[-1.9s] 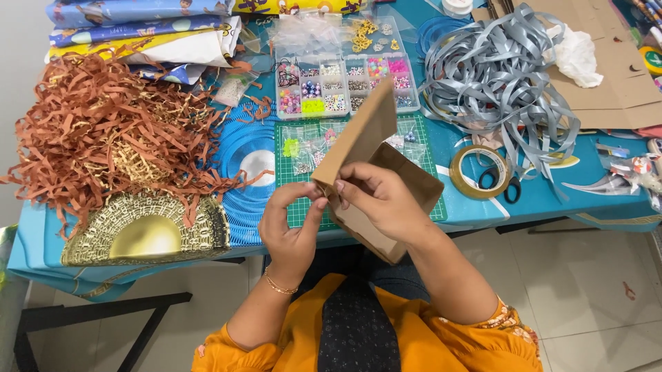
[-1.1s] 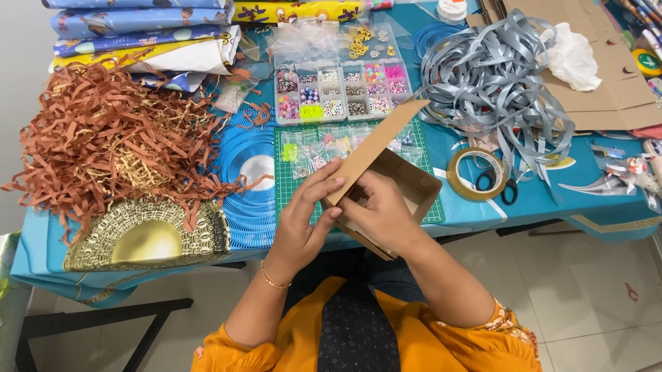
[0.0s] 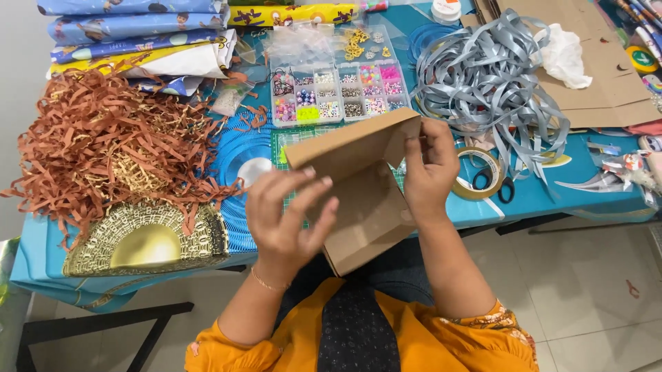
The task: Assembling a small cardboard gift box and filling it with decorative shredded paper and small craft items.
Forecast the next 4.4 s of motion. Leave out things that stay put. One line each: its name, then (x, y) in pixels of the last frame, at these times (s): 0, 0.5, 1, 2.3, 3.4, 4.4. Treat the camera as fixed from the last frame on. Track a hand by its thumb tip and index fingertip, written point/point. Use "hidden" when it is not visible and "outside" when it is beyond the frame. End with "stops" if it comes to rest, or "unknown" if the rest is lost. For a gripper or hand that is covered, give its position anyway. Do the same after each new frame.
small brown cardboard box: (357, 191) (319, 176) (311, 174) (303, 174) (298, 180) (302, 180)
left hand: (336, 196)/(329, 181) (366, 174)/(355, 166) (364, 179)/(358, 183) (359, 180)/(355, 183) (359, 181)/(354, 185) (346, 181)/(352, 183)
right hand: (415, 134)/(411, 130) (385, 169)/(383, 164) (383, 173)/(381, 172) (374, 179)/(376, 178) (366, 180)/(369, 177) (372, 177)/(371, 174)

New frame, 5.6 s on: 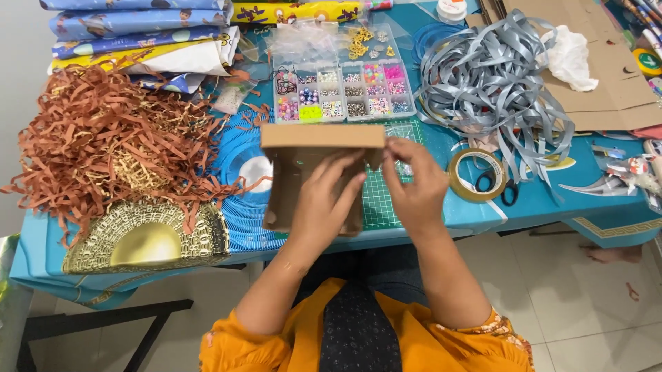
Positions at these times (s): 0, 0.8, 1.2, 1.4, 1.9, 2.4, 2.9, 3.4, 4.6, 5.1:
small brown cardboard box: (316, 178) (352, 167) (348, 174) stops
handful of orange and tan shredded paper: hidden hidden hidden hidden (162, 149) (185, 81) (182, 58) (178, 158) (148, 50) (219, 11)
left hand: (364, 174)/(362, 156) (316, 138)/(288, 119) (289, 167)/(277, 143) (263, 212)/(264, 194) (140, 178)/(121, 157) (89, 208)/(67, 192) (210, 180)/(112, 133) (189, 195)/(130, 145) (175, 102)/(154, 93) (136, 119)/(112, 121)
right hand: (388, 152)/(390, 146) (379, 161)/(401, 118) (397, 153)/(404, 129) (322, 165)/(318, 136) (178, 160)/(149, 139) (215, 60)/(206, 57) (191, 26)/(200, 30) (186, 191)/(169, 126) outside unknown

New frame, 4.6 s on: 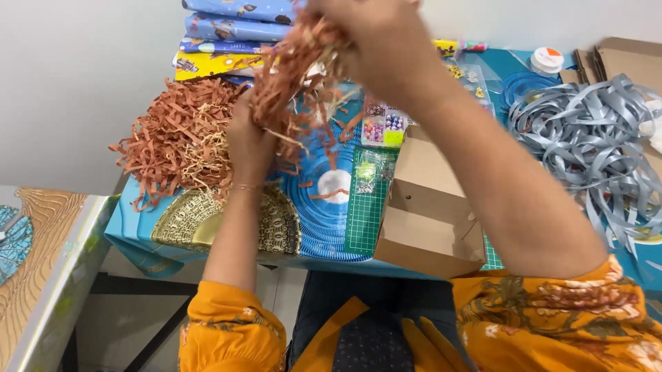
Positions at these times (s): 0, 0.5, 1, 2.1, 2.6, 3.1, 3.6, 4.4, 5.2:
handful of orange and tan shredded paper: (300, 67) (363, 40) (411, 19) hidden (423, 230) (418, 244) (431, 239) (419, 250) (420, 241)
left hand: (284, 109)/(269, 99) (243, 117)/(223, 116) (213, 129)/(200, 123) (444, 236)/(449, 126) (373, 239)/(378, 190) (383, 278)/(386, 246) (424, 273)/(431, 252) (332, 187)/(348, 160) (241, 118)/(262, 110)

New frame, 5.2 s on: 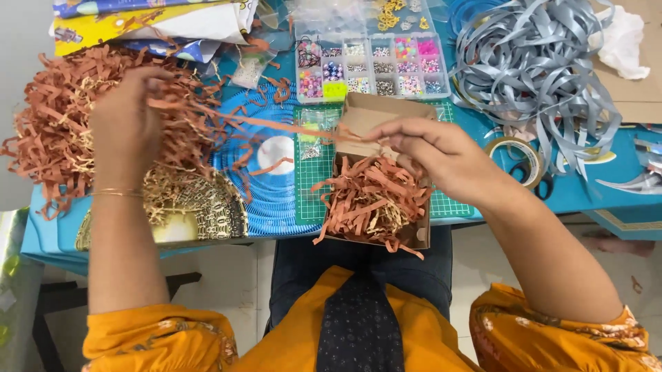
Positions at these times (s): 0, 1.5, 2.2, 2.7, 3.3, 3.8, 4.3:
left hand: (142, 93)/(167, 79) (134, 120)/(88, 48) (183, 145)/(138, 96) (255, 215)/(252, 176) (324, 205)/(323, 178) (298, 192)/(288, 153) (358, 205)/(360, 190)
right hand: (396, 135)/(363, 138) (376, 152)/(400, 143) (410, 211)/(397, 208) (396, 203)/(391, 208) (382, 182)/(386, 180) (382, 186)/(378, 181) (380, 189)/(374, 187)

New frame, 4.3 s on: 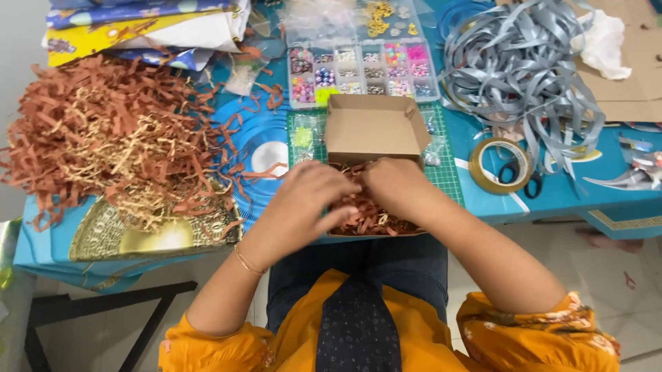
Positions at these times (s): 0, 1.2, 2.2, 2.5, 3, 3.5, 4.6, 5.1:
handful of orange and tan shredded paper: (370, 209) (382, 188) stops
small clear bag of silver charms: (433, 152) (433, 152) (395, 209) (395, 201) stops
small clear bag of blue beads: (434, 122) (434, 122) (434, 122) (434, 122) (440, 122) (386, 185) (371, 202) (371, 202)
small clear bag of dark cord: hidden hidden hidden hidden hidden hidden (423, 148) (366, 198)
left hand: (353, 206)/(355, 191) (360, 247)/(336, 179) (361, 259)/(332, 182) (361, 259)/(330, 179) (361, 259)/(332, 181) (360, 257)/(332, 178) (359, 245)/(326, 206) (360, 246)/(327, 205)
right hand: (375, 190)/(369, 188) (445, 161)/(441, 153) (398, 195)/(389, 187) (437, 159)/(429, 146) (434, 131)/(444, 114) (384, 205)/(381, 170) (422, 154)/(431, 141) (371, 208)/(367, 171)

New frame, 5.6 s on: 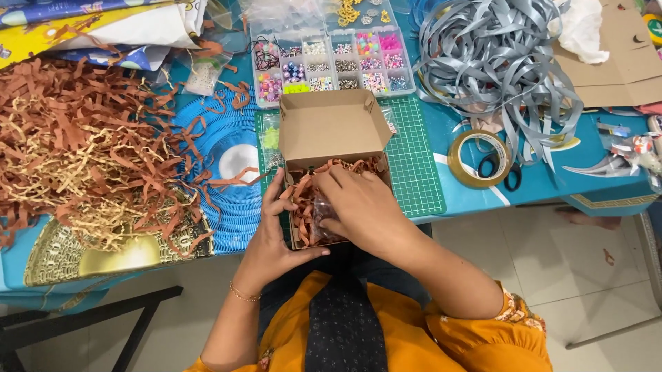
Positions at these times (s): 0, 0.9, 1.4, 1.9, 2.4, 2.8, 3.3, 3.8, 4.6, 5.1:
small clear bag of white letter beads: (389, 122) (394, 124) (296, 191) stops
small clear bag of pink beads: hidden hidden hidden hidden (389, 121) (397, 136) (349, 173) (316, 181) stops
left hand: (333, 253)/(296, 211) (331, 251)/(292, 209) (331, 253)/(290, 209) (329, 257)/(276, 179) (328, 257)/(261, 170) (328, 258)/(260, 170) (327, 258)/(259, 169) (327, 265)/(265, 166) (321, 258)/(253, 160) (320, 260)/(265, 164)
right hand: (327, 226)/(322, 189) (393, 132)/(402, 121) (313, 192)/(308, 185) (339, 169)/(327, 162) (382, 128)/(389, 114) (397, 145)/(399, 121) (359, 174)/(349, 156) (368, 151)/(356, 139) (379, 131)/(382, 117) (411, 125)/(414, 121)

